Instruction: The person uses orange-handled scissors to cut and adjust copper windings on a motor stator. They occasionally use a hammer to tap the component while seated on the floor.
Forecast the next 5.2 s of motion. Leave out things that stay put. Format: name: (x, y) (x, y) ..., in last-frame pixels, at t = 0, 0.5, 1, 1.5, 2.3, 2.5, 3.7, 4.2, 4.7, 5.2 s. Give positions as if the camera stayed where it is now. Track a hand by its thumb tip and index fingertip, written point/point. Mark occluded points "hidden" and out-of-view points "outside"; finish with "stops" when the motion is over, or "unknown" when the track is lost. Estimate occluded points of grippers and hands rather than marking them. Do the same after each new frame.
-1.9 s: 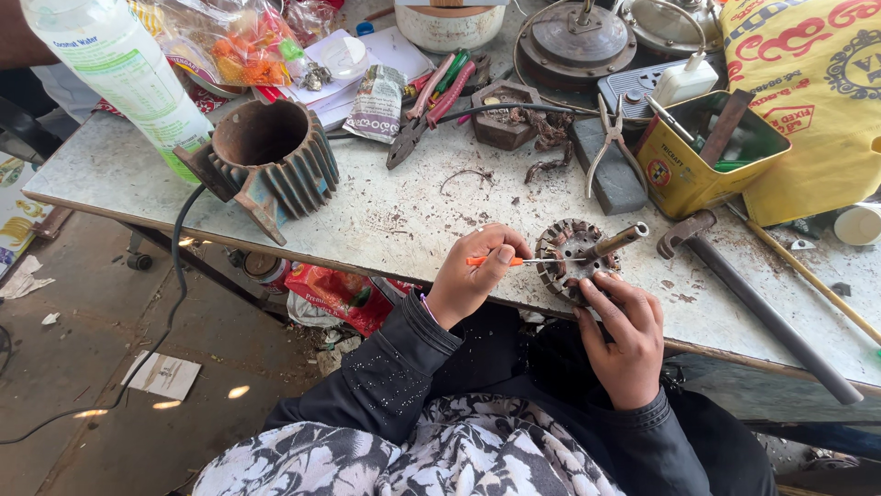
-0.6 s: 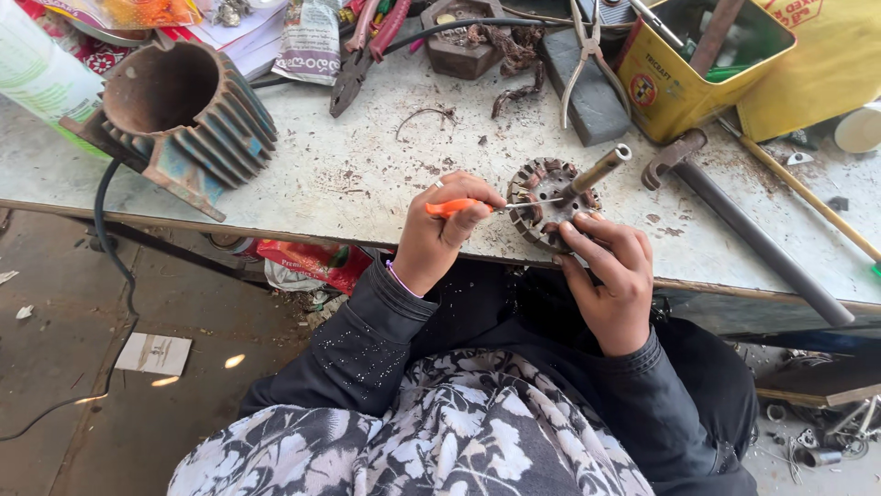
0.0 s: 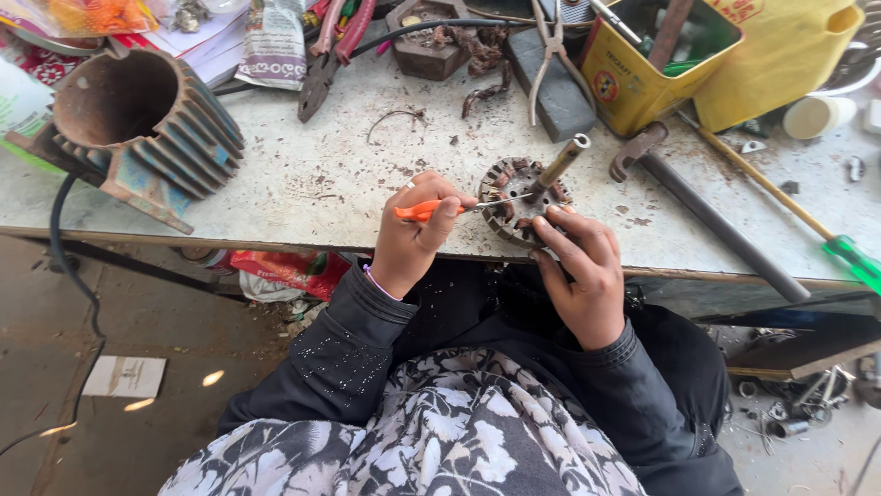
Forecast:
orange-handled scissors: (443, 209) (446, 197) (444, 198) (441, 202) (453, 219) (450, 228) (453, 215) (448, 220) (446, 231) (447, 242)
left hand: (459, 200)/(466, 207) (449, 183)/(463, 196) (459, 192)/(462, 195) (440, 179)/(462, 197) (471, 228)/(467, 211) (464, 234)/(465, 219) (473, 221)/(475, 209) (436, 214)/(453, 209) (445, 233)/(452, 218) (423, 261)/(458, 234)
right hand: (539, 255)/(538, 220) (520, 242)/(529, 202) (515, 229)/(514, 196) (517, 230)/(511, 195) (498, 252)/(519, 207) (501, 252)/(517, 213) (507, 245)/(520, 208) (503, 248)/(518, 209) (499, 248)/(516, 209) (496, 250)/(528, 205)

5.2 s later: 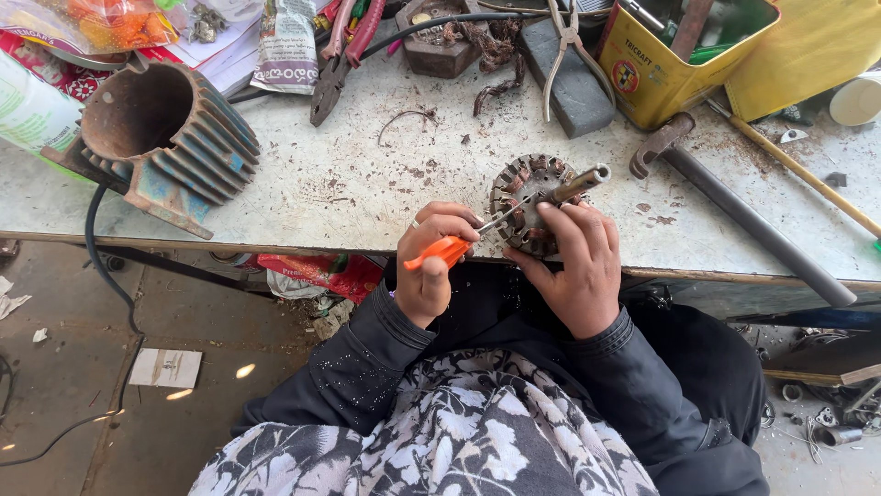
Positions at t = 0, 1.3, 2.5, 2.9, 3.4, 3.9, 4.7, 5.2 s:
orange-handled scissors: (458, 244) (439, 216) (420, 236) (424, 228) (430, 225) (431, 228) (442, 216) (463, 202)
motor stator with shaft and copper windings: (537, 201) (536, 202) (522, 204) (525, 202) (533, 197) (532, 195) (550, 187) (550, 187)
left hand: (433, 264)/(471, 235) (425, 191)/(455, 223) (416, 224)/(439, 240) (403, 211)/(426, 236) (398, 200)/(432, 229) (390, 196)/(427, 219) (421, 196)/(447, 213) (448, 186)/(472, 164)
right hand: (512, 250)/(543, 204) (504, 249)/(531, 200) (527, 183)/(522, 178) (524, 186)/(527, 188) (528, 182)/(532, 163) (526, 181)/(528, 160) (586, 181)/(614, 141) (721, 213)/(742, 203)

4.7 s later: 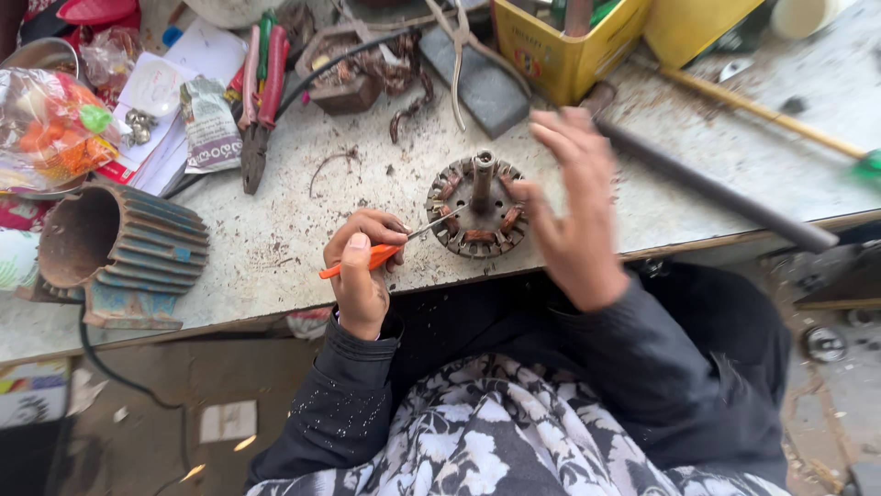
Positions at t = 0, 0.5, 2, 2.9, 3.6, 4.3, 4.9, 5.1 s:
orange-handled scissors: (388, 248) (405, 229) (413, 232) (410, 232) (408, 231) (412, 225) (401, 218) (401, 219)
claw hammer: (695, 183) (690, 160) (579, 272) (588, 276) (531, 260) (522, 257) (529, 251) (570, 275)
left hand: (359, 236)/(395, 242) (385, 218)/(405, 189) (398, 225)/(408, 179) (394, 225)/(394, 175) (393, 228)/(387, 170) (401, 215)/(399, 195) (400, 217)/(404, 210) (397, 214)/(403, 208)
right hand: (513, 180)/(531, 131) (687, 164)/(708, 148) (569, 295)/(564, 247) (575, 299)/(577, 256) (556, 298)/(540, 236) (540, 271)/(526, 224) (546, 285)/(532, 226) (572, 294)/(582, 237)

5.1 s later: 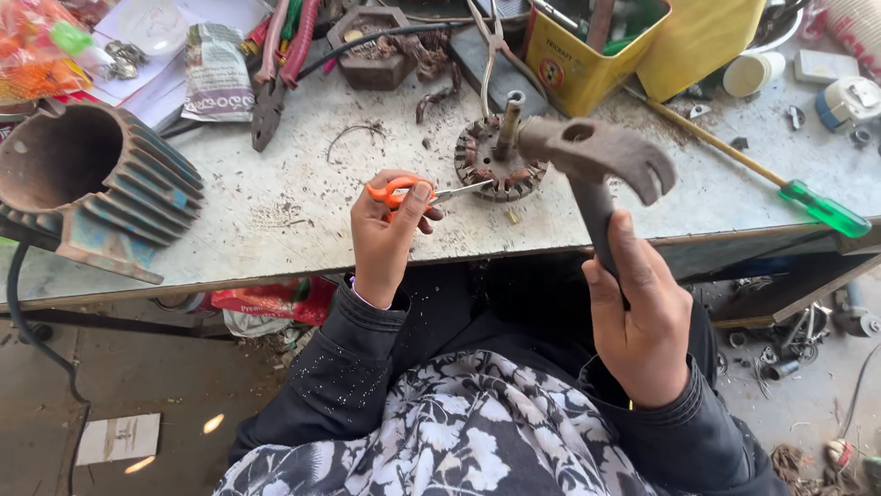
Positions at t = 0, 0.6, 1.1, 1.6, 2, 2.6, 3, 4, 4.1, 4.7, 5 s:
orange-handled scissors: (421, 196) (416, 192) (427, 201) (477, 274) (533, 268) (566, 263) (547, 294) (549, 292) (554, 291) (544, 292) (539, 293)
motor stator with shaft and copper windings: (501, 156) (501, 156) (501, 156) (501, 156) (501, 156) (501, 156) (509, 153) (509, 176) (509, 174) (510, 185) (507, 186)
claw hammer: (608, 241) (667, 215) (658, 202) stops
left hand: (420, 189)/(423, 186) (402, 186)/(414, 179) (423, 199)/(436, 189) (511, 288)/(496, 251) (555, 353)/(550, 251) (512, 156)/(506, 66) (534, 168)/(532, 116) (538, 197)/(514, 135) (538, 193)/(519, 133) (527, 199)/(535, 146) (530, 203)/(532, 149)
right hand: (594, 265)/(618, 210) (658, 226)/(660, 188) (588, 201)/(591, 173) (492, 285)/(486, 254) (552, 293)/(525, 263) (561, 288)/(543, 250) (545, 321)/(522, 286) (570, 299)/(526, 301) (573, 299)/(531, 299) (563, 302)/(523, 303) (556, 302)/(519, 306)

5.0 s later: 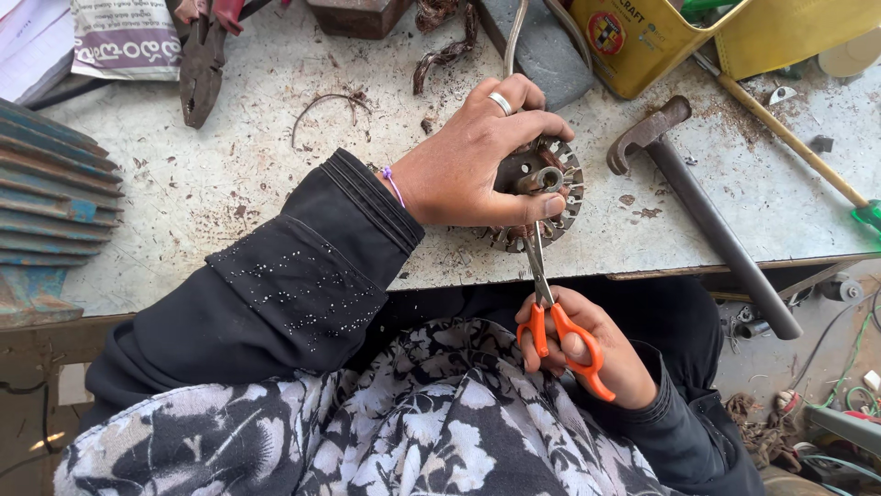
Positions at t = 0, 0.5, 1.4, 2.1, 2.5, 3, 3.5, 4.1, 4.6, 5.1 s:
orange-handled scissors: (549, 313) (560, 304) (542, 317) (574, 314) (583, 300) (565, 296) (563, 306) (555, 328) (559, 327) (560, 317)
left hand: (552, 215)/(560, 136) (544, 208)/(554, 140) (553, 246)/(549, 144) (560, 235)/(544, 136) (562, 222)/(539, 133) (569, 223)/(546, 141) (556, 234)/(549, 149) (547, 232)/(553, 148) (547, 253)/(565, 142) (553, 270)/(578, 135)
right hand: (572, 337)/(523, 317) (604, 313)/(526, 316) (540, 346)/(552, 291) (574, 356)/(591, 304) (581, 334)/(599, 284) (560, 331)/(580, 284) (572, 335)/(570, 293) (545, 365)/(549, 325) (540, 361)/(558, 307) (546, 351)/(555, 311)

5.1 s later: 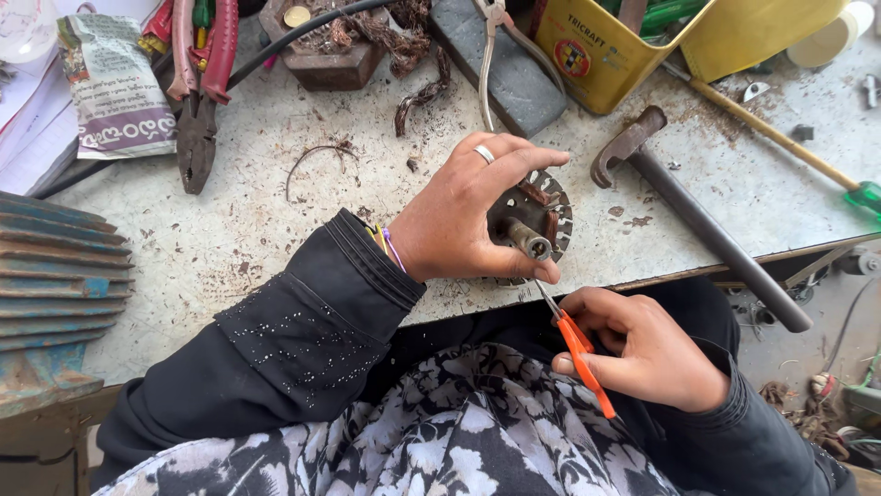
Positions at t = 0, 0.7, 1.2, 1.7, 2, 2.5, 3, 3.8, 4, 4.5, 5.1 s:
orange-handled scissors: (570, 332) (607, 328) (601, 326) (566, 326) (549, 328) (567, 330) (562, 326) (563, 331) (564, 345) (562, 329) (580, 323)
left hand: (554, 290)/(561, 157) (580, 283)/(566, 153) (585, 281)/(566, 148) (577, 281)/(566, 144) (574, 275)/(564, 144) (572, 280)/(563, 149) (570, 288)/(564, 157) (561, 287)/(572, 167) (564, 292)/(568, 164) (567, 297)/(565, 160) (569, 300)/(574, 174)
right hand: (559, 368)/(564, 325) (596, 350)/(583, 319) (593, 344)/(577, 327) (571, 346)/(541, 330) (559, 350)/(528, 330) (571, 348)/(545, 332) (570, 345)/(536, 325) (601, 342)/(547, 353) (550, 366)/(545, 340) (552, 350)/(572, 311) (578, 329)/(591, 283)

